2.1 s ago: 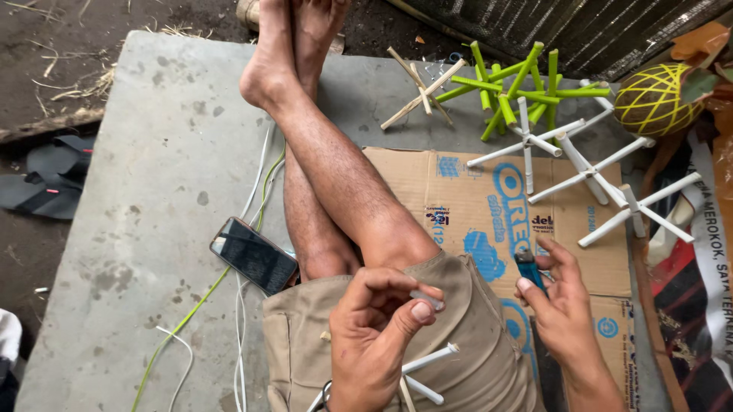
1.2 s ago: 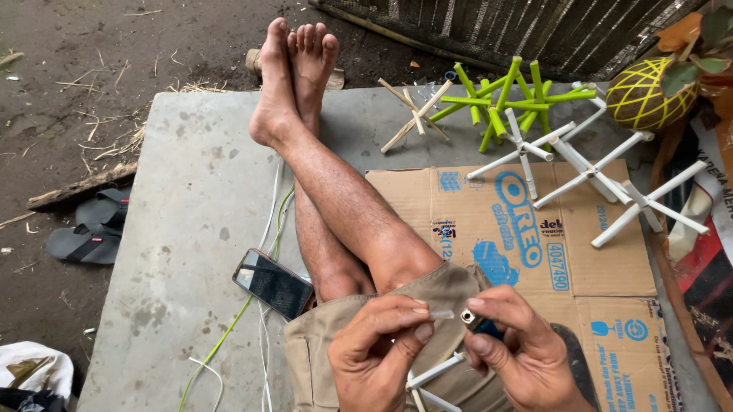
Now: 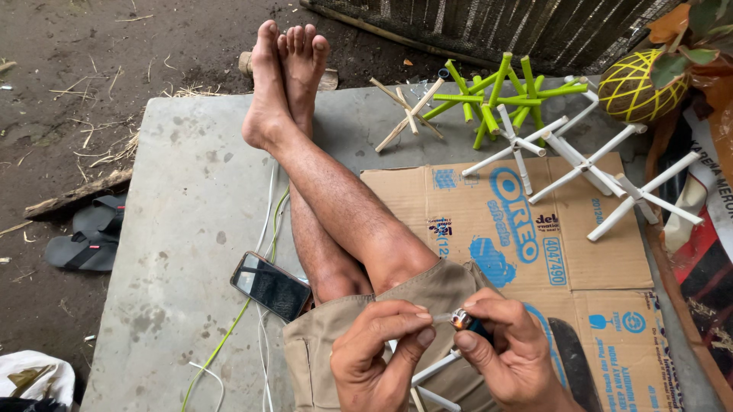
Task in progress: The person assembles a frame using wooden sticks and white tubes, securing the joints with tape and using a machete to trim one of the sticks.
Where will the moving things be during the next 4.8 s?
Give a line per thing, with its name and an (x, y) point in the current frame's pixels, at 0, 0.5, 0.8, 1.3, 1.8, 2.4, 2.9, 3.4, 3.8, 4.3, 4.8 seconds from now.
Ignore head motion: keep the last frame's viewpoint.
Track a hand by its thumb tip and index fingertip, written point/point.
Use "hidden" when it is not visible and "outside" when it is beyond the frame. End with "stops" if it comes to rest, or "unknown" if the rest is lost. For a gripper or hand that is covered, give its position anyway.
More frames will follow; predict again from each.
blue lighter: (471, 325) (469, 323) (468, 325) (469, 326) (469, 326) (525, 257) (516, 270) (506, 286) stops
short translucent glue stick: (440, 318) (440, 320) (439, 320) (440, 320) (441, 319) (445, 321) (461, 326) (465, 339) (465, 341) (466, 348) (467, 350)
left hand: (431, 330)/(424, 320) (433, 332)/(425, 322) (433, 332)/(425, 322) (433, 332)/(425, 322) (436, 331)/(428, 321) (432, 334)/(427, 322) (455, 344)/(451, 336) (455, 353)/(457, 343) (479, 380)/(443, 343) (470, 368)/(440, 351) (468, 367)/(439, 352)
right hand: (461, 340)/(470, 312) (459, 339)/(466, 310) (457, 339)/(466, 311) (457, 340)/(466, 313) (458, 341)/(467, 312) (515, 260)/(518, 241) (483, 342)/(479, 307) (479, 359)/(458, 318) (475, 340)/(464, 325) (473, 345)/(462, 333) (476, 349)/(464, 338)

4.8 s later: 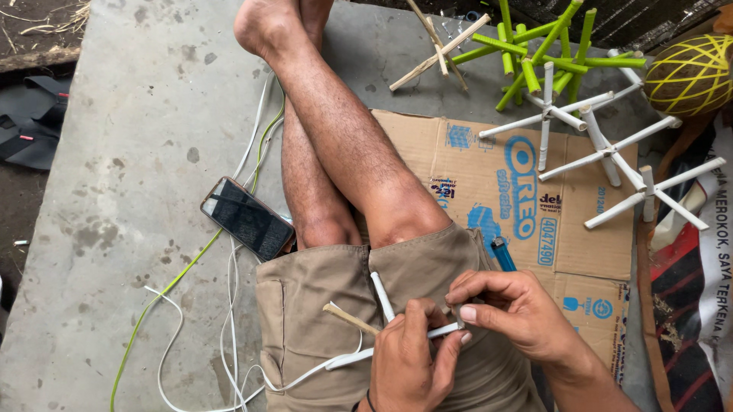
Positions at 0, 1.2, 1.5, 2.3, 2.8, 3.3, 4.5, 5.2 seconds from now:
short translucent glue stick: (457, 314) (511, 321) (518, 306) (480, 259) (468, 259) (466, 269) (450, 266) (450, 264)
partly white-wrapped stick frame: (397, 340) (395, 344) (385, 347) (394, 356) (385, 368) (374, 386) (340, 355) (341, 350)
left hand: (462, 332)/(436, 315) (451, 338)/(438, 311) (434, 346)/(430, 317) (441, 353)/(426, 350) (417, 374)/(424, 364) (421, 391)/(417, 387) (411, 344)/(406, 327) (411, 334)/(402, 327)
right hand: (467, 314)/(456, 302) (526, 334)/(522, 319) (527, 323)/(537, 310) (467, 340)/(492, 274) (458, 347)/(480, 283) (464, 356)/(480, 289) (442, 325)/(475, 275) (438, 315)/(472, 272)

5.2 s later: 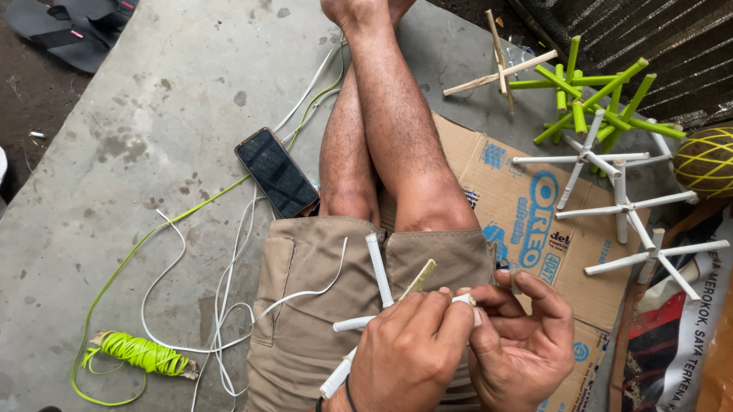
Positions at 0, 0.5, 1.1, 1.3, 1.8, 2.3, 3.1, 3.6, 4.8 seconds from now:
short translucent glue stick: (502, 267) (495, 276) (510, 300) (507, 298) (504, 297) (506, 299) (472, 279) hidden (579, 313)
partly white-wrapped stick frame: (393, 318) (397, 307) (415, 338) (425, 344) (424, 346) (420, 341) (415, 325) (426, 344) (427, 290)
left hand: (460, 320)/(454, 312) (441, 311)/(442, 299) (447, 344)/(433, 343) (452, 355)/(424, 347) (454, 364)/(421, 352) (450, 362)/(421, 350) (432, 343)/(405, 332) (426, 335)/(391, 303) (402, 250)/(376, 218)
right hand: (476, 312)/(522, 279) (462, 307)/(508, 273) (478, 335)/(523, 304) (480, 347)/(518, 303) (475, 344)/(512, 300) (472, 340)/(513, 299) (448, 339)/(482, 283) (639, 323)/(671, 314) (614, 320)/(611, 316)

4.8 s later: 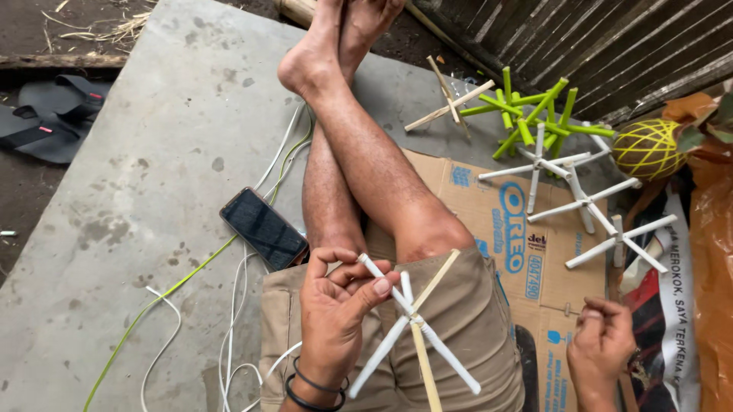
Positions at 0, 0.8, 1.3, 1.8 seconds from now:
short translucent glue stick: (560, 309) hidden hidden (365, 327)
partly white-wrapped stick frame: (411, 317) (423, 303) (440, 317) (449, 323)
left hand: (381, 283)/(351, 257) (339, 293)/(329, 265) (337, 308)/(340, 296) (367, 334)/(371, 329)
right hand: (592, 309)/(588, 305) (438, 345)/(416, 335) (437, 358)/(451, 291) (445, 342)/(455, 311)

